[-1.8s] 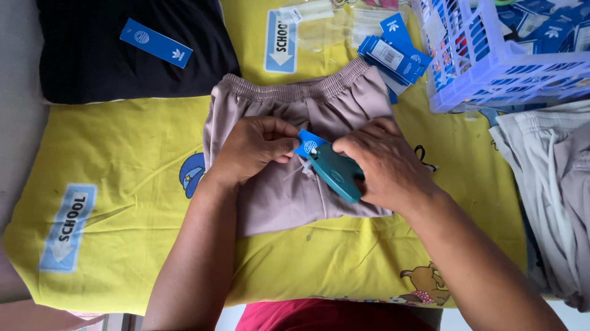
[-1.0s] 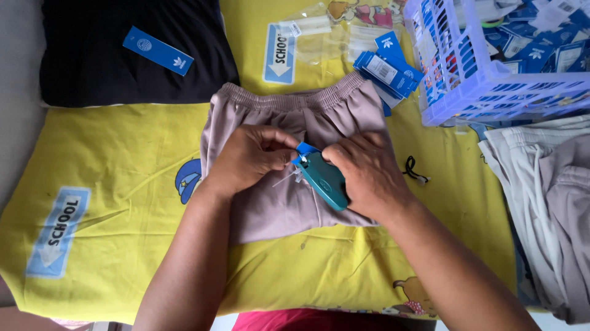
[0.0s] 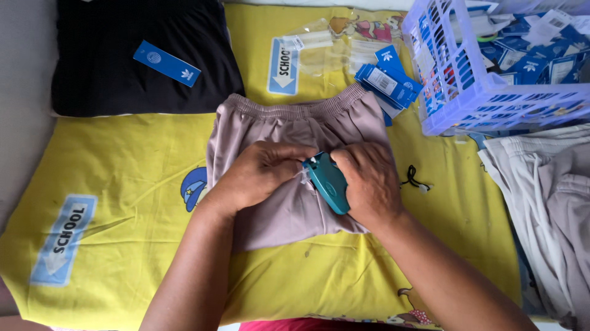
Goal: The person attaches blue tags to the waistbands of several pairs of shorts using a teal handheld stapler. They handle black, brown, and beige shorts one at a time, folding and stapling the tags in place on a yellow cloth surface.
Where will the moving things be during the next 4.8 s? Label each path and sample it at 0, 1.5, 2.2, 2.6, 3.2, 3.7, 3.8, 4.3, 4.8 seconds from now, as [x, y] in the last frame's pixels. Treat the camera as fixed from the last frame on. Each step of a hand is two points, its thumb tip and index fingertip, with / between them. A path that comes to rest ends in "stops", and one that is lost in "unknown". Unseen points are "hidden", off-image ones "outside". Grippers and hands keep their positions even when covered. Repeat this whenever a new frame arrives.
teal tagging gun: [329, 183] [332, 184] [343, 187] [392, 166] [426, 169] [436, 169] stops
pinkish-brown shorts: [300, 169] [299, 167] [299, 168] [305, 169] [312, 166] [307, 160] [302, 160] [220, 114] [198, 80]
blue hang tag: [314, 157] [313, 158] [315, 158] [327, 171] [328, 166] [321, 168] [308, 169] [186, 114] [140, 35]
left hand: [300, 169]/[321, 152] [314, 183]/[321, 154] [298, 166]/[305, 142] [298, 168]/[306, 150] [251, 151]/[218, 129] [228, 151]/[210, 128] [213, 147]/[194, 124] [66, 78]/[45, 50] outside
right hand: [343, 162]/[331, 155] [344, 172]/[334, 164] [360, 186]/[344, 170] [405, 171]/[397, 150] [443, 178]/[437, 132] [343, 132]/[360, 97] [337, 127]/[351, 93] [233, 67]/[245, 31] [190, 1]/outside

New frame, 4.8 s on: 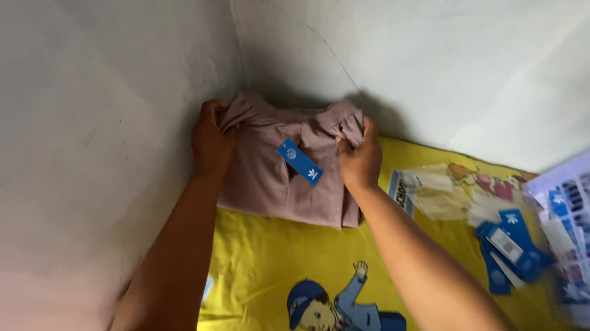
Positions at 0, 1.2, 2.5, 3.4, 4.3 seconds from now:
pinkish-brown shorts: [289, 164] [285, 162] [277, 137] stops
blue hang tag: [300, 162] [303, 155] [295, 150] stops
left hand: [231, 122]/[224, 105] [297, 167]/[286, 124] outside/[423, 318] outside outside
right hand: [339, 139]/[362, 120] [298, 165]/[312, 126] outside outside outside

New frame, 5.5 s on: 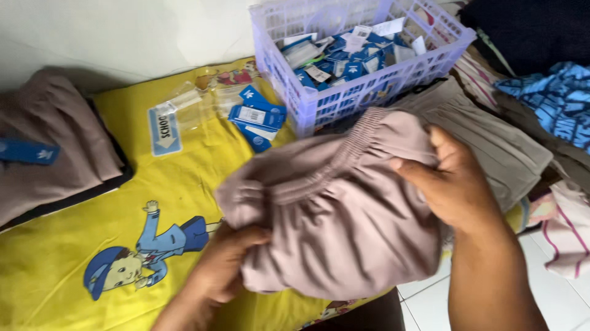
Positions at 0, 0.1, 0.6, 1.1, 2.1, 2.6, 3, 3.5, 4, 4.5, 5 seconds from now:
teal tagging gun: [320, 172] [320, 172] [320, 172] [320, 172] [320, 172] [320, 172] [206, 138] [265, 133] [253, 129] stops
pinkish-brown shorts: [334, 207] [292, 215] [161, 203] [66, 192] [131, 293] [163, 290] [179, 278] [172, 276] [163, 285] [160, 261] [138, 242]
left hand: [270, 237]/[273, 205] [227, 234]/[238, 210] [52, 181]/[33, 138] outside outside [79, 302]/[73, 281] [66, 309]/[41, 276] [71, 276]/[49, 257] [73, 285]/[48, 252] outside/[128, 312] [56, 239]/[56, 213]
right hand: [391, 161]/[394, 132] [352, 165]/[353, 139] [214, 122]/[224, 109] [196, 152]/[196, 119] [323, 306]/[303, 266] [220, 192]/[193, 173] [223, 158]/[206, 142] [270, 151]/[272, 136] [218, 211]/[228, 206] [238, 299]/[248, 275] [235, 169]/[239, 127]

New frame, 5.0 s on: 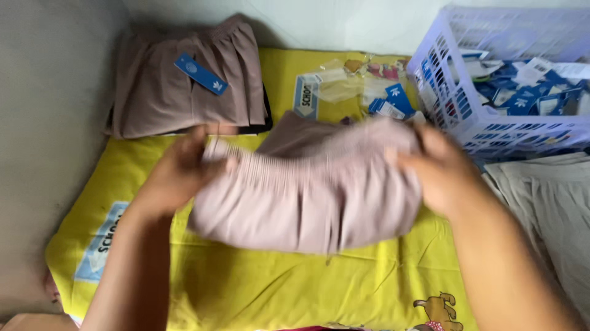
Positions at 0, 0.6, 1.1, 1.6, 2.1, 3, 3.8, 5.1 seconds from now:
pinkish-brown shorts: [309, 188] [331, 35] [316, 179] [318, 201] [326, 188] [319, 161] [319, 122] [305, 185]
left hand: [234, 158]/[237, 137] outside [240, 237]/[255, 199] unknown
right hand: [390, 158]/[399, 119] outside [402, 229]/[393, 214] [399, 261]/[394, 255] [380, 205]/[387, 175] [359, 214]/[362, 180] [402, 137]/[394, 118] [309, 202]/[325, 151]

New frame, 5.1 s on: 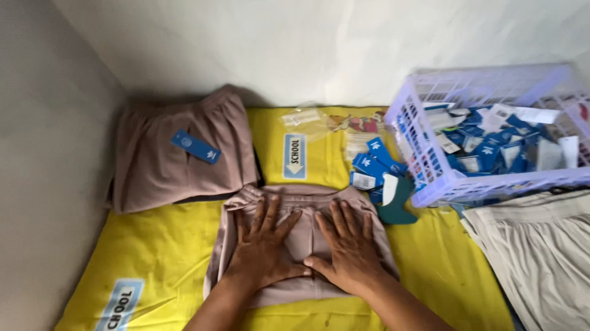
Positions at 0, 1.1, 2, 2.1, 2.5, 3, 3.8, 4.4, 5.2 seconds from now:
blue hang tag: hidden [376, 148] [329, 240] [332, 235] [322, 229] [322, 234] [319, 229] [314, 228] [318, 235]
left hand: [311, 269]/[299, 207] [297, 236]/[300, 225] [297, 240]/[297, 243] [298, 239]/[298, 246] [297, 241]/[298, 245] [297, 244]/[300, 245] [296, 242]/[298, 242] [302, 250]/[297, 238] [295, 249]/[296, 242]
right hand: [307, 257]/[318, 210] [372, 154]/[376, 147] [328, 237]/[330, 234] [331, 230]/[334, 230] [320, 230]/[327, 226] [302, 251]/[318, 233] [294, 243]/[302, 242] [319, 241]/[323, 237] [426, 214]/[393, 201]

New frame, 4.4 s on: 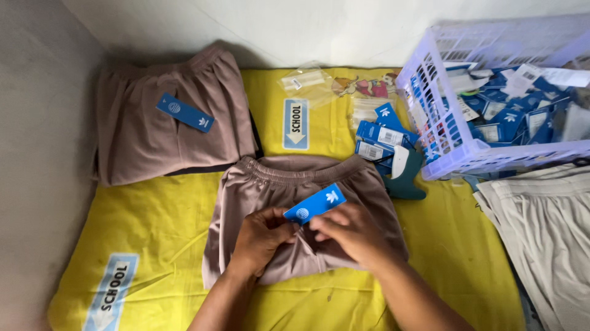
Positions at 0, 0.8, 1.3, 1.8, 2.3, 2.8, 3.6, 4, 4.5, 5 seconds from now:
teal tagging gun: [405, 174] [404, 185] [405, 174] [415, 172] [340, 235] [324, 246] [321, 246] [326, 242] stops
pinkish-brown shorts: [304, 219] [304, 218] [302, 217] [303, 219] [297, 214] stops
left hand: [302, 228]/[297, 215] [295, 226]/[295, 219] [293, 224]/[294, 217] [294, 223]/[293, 218] [296, 225]/[295, 217] [297, 225]/[296, 219] [297, 225]/[299, 219] [303, 227]/[293, 206] [301, 223]/[287, 202] [292, 217]/[276, 202]
right hand: [320, 218]/[324, 214] [436, 188]/[400, 175] [431, 167]/[404, 153] [455, 165]/[423, 157] [363, 244]/[343, 221] [347, 245]/[325, 225] [335, 246]/[325, 226] [335, 249]/[328, 224] [326, 240]/[328, 228] [330, 239]/[330, 229]

